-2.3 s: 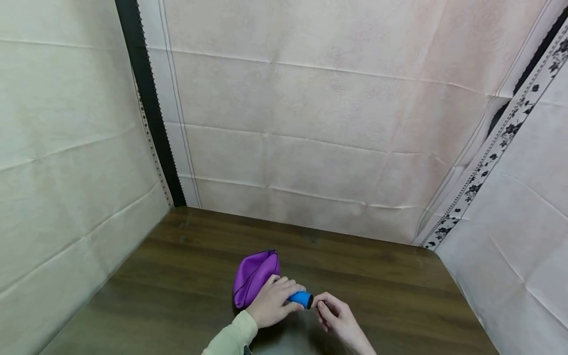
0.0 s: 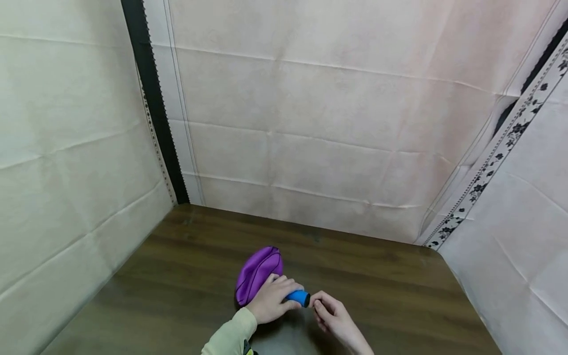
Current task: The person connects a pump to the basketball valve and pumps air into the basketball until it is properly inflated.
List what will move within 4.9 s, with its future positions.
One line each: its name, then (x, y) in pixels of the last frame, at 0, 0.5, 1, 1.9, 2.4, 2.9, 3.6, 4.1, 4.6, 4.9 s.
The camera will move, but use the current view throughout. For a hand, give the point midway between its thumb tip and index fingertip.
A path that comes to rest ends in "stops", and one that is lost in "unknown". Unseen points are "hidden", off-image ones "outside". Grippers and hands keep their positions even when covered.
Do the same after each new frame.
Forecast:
right hand: (309, 305) (338, 305) (313, 304) (342, 303) (310, 306) (346, 306) (312, 300) (341, 305) (307, 308) (313, 307)

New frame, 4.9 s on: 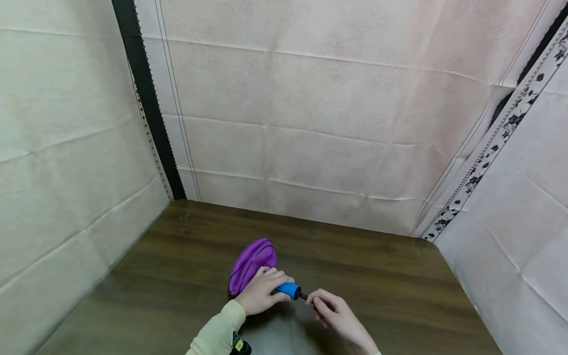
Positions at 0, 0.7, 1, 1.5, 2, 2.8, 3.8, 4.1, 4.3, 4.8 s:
right hand: (309, 300) (306, 301) (308, 304) (329, 310) (305, 294) (305, 296) (303, 289) (323, 294) (315, 301) (309, 296)

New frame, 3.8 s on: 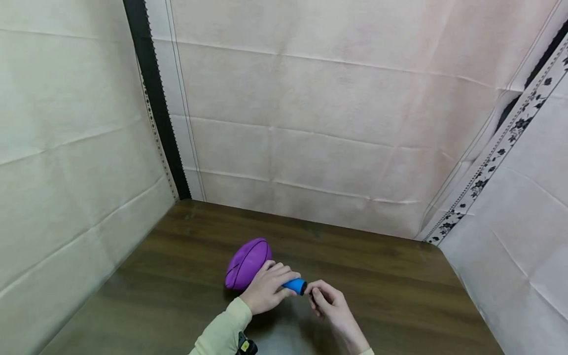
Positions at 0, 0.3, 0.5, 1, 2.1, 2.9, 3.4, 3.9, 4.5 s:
blue and black hand pump: (293, 284) (286, 278) (289, 281) (288, 280) (286, 277) (291, 282) (295, 285) (285, 274) (293, 286)
right hand: (308, 290) (328, 295) (320, 302) (314, 297) (329, 294) (322, 294) (315, 294) (330, 289) (309, 296)

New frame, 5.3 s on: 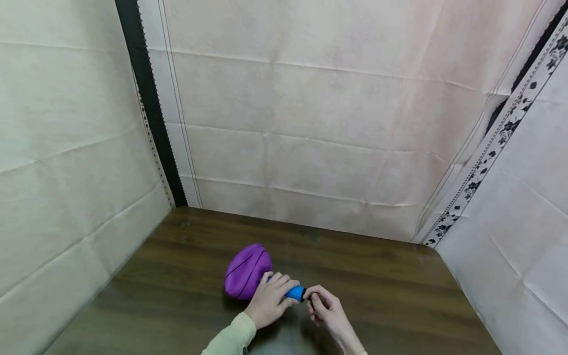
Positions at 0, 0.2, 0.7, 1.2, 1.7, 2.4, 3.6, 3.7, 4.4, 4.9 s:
purple basketball: (248, 272) (244, 271) (245, 271) (241, 270) (249, 273) (255, 273) (240, 269) (238, 267) (248, 271) (240, 268)
blue and black hand pump: (293, 291) (286, 287) (290, 289) (282, 281) (292, 294) (297, 296) (282, 283) (277, 279) (282, 290) (275, 280)
left hand: (297, 293) (290, 289) (295, 291) (289, 285) (297, 296) (303, 298) (288, 285) (284, 282) (288, 292) (282, 283)
right hand: (307, 296) (315, 295) (310, 298) (323, 296) (306, 302) (313, 302) (316, 293) (324, 292) (296, 295) (325, 293)

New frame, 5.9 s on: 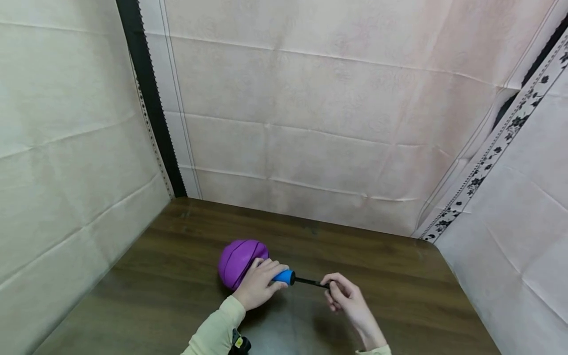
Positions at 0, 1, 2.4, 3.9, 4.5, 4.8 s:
blue and black hand pump: (280, 276) (286, 281) (278, 275) (282, 271) (291, 281) (282, 270)
right hand: (321, 283) (303, 285) (315, 288) (325, 284) (311, 285) (331, 285)

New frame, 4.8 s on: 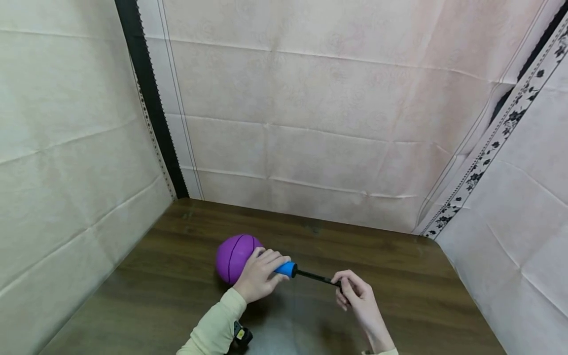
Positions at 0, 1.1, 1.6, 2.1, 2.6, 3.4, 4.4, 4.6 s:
blue and black hand pump: (283, 267) (296, 280) (286, 271) (287, 272) (292, 279) (294, 279) (291, 276) (288, 271)
left hand: (289, 270) (302, 281) (292, 273) (293, 273) (298, 279) (300, 280) (296, 276) (294, 273)
right hand: (331, 280) (311, 284) (324, 280) (324, 280) (312, 282) (310, 278) (305, 280) (326, 279)

